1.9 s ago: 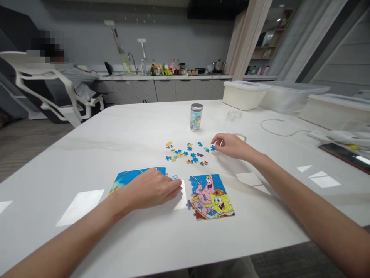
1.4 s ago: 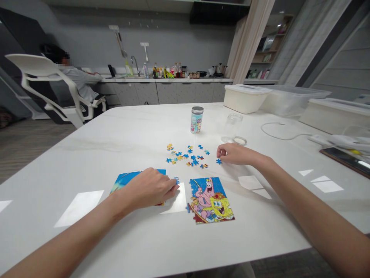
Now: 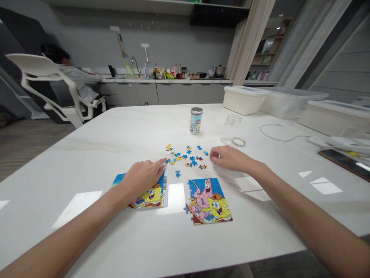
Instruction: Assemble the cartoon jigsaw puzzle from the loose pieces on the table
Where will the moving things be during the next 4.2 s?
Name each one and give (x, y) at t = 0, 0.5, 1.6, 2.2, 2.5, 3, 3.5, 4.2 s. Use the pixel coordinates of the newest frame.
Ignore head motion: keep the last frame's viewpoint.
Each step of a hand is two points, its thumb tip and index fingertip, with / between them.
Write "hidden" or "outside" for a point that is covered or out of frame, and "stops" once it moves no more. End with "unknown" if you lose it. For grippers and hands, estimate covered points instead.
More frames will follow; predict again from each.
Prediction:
right hand: (214, 158)/(212, 161) (211, 157)/(209, 156) (208, 161)/(205, 160) (210, 157)/(206, 159) (217, 157)/(205, 154) (203, 158)/(198, 151) (198, 164)/(193, 160) (197, 161)/(193, 157)

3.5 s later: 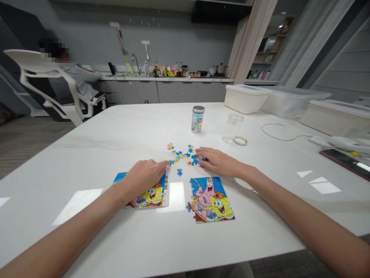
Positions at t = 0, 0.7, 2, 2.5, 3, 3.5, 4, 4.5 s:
left hand: (164, 167)/(167, 164) (164, 168)/(170, 163) (166, 177)/(176, 168) (166, 169)/(163, 168) (167, 172)/(170, 165) (168, 172)/(167, 165) (153, 157)/(154, 155) (170, 146)/(165, 145)
right hand: (199, 163)/(194, 159) (198, 160)/(194, 156) (205, 162)/(191, 164) (219, 154)/(203, 147) (214, 157)/(201, 152) (210, 156)/(201, 153) (209, 154)/(201, 149) (209, 151)/(203, 148)

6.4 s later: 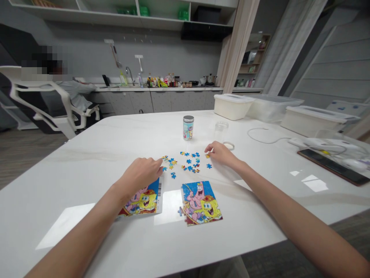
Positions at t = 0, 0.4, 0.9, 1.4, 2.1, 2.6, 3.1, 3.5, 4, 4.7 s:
right hand: (211, 153)/(206, 153) (209, 153)/(205, 155) (208, 166)/(206, 165) (207, 163)/(208, 163) (207, 162)/(205, 162) (212, 160)/(205, 160) (213, 161)/(206, 161) (211, 162)/(205, 161) (209, 162)/(204, 162) (208, 159)/(203, 161)

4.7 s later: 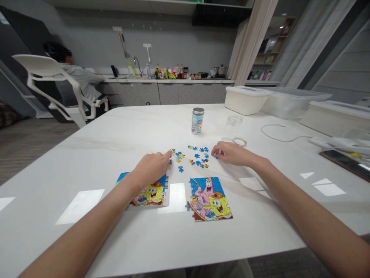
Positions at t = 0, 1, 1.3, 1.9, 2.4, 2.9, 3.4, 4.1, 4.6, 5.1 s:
blue jigsaw piece: (216, 156) (217, 155) (216, 156) (215, 157) (217, 160) (199, 157) (192, 168) (190, 180) (191, 188) (193, 186)
left hand: (167, 160)/(167, 158) (163, 159)/(164, 160) (164, 160)/(167, 158) (166, 160)/(166, 161) (166, 160)/(166, 160) (174, 160)/(176, 158) (191, 166)/(190, 170) (187, 177)/(188, 180) (188, 187)/(186, 188) (189, 188)/(188, 189)
right hand: (218, 154)/(212, 156) (210, 159)/(208, 158) (209, 166)/(209, 167) (223, 160)/(212, 157) (224, 160)/(214, 160) (201, 159)/(198, 159) (195, 169)/(192, 166) (195, 167)/(192, 166) (197, 182)/(196, 185) (197, 181)/(195, 186)

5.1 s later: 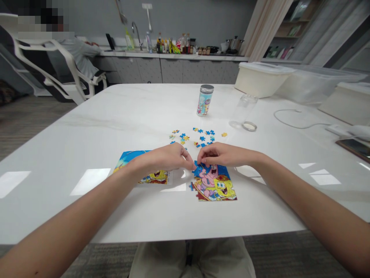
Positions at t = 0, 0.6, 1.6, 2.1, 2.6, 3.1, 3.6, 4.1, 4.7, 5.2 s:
blue jigsaw piece: (196, 168) (198, 146) (224, 144) stops
blue, yellow and red jigsaw piece: (209, 150) (209, 150) (209, 150) (209, 151) (208, 151) (197, 153) (194, 165) (195, 174) (198, 171) (195, 173)
left hand: (193, 169)/(191, 171) (203, 146)/(191, 153) (189, 135)/(175, 138) (191, 136)/(176, 140) (195, 137)/(181, 142) (197, 151)/(195, 153) (193, 163)/(193, 165) (195, 174)/(192, 175) (195, 172)/(194, 174) (192, 173)/(197, 173)
right hand: (201, 163)/(199, 168) (198, 149)/(198, 159) (225, 137)/(222, 138) (212, 153)/(210, 151) (211, 153)/(209, 151) (197, 155)/(200, 148) (206, 167)/(203, 168) (206, 170)/(206, 172) stops

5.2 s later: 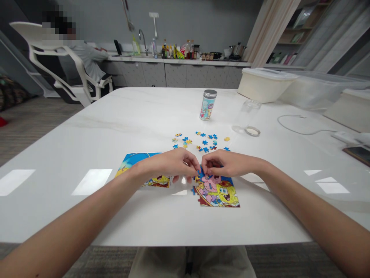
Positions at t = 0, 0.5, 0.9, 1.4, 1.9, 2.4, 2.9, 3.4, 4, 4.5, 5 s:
blue jigsaw piece: (227, 149) (227, 149) (227, 149) (227, 149) (227, 149) (227, 148) (225, 149) (205, 156) (198, 166) (196, 172) (195, 173)
left hand: (195, 177)/(199, 177) (196, 180)/(196, 179) (197, 180)/(196, 179) (197, 177)/(193, 178) (194, 178)/(193, 178) (194, 178)/(193, 179) (194, 176)/(191, 175) (193, 179)/(191, 177) (192, 181)/(191, 179) (190, 179)/(187, 179) (191, 179)/(187, 178)
right hand: (208, 174)/(207, 176) (208, 174)/(207, 176) (209, 174)/(208, 176) (210, 173)/(208, 174) (235, 140)/(227, 137) (227, 152)/(227, 149) (227, 153)/(222, 151) (205, 157)/(203, 156) (201, 168)/(199, 167) (201, 171)/(198, 172) (200, 171)/(197, 172)

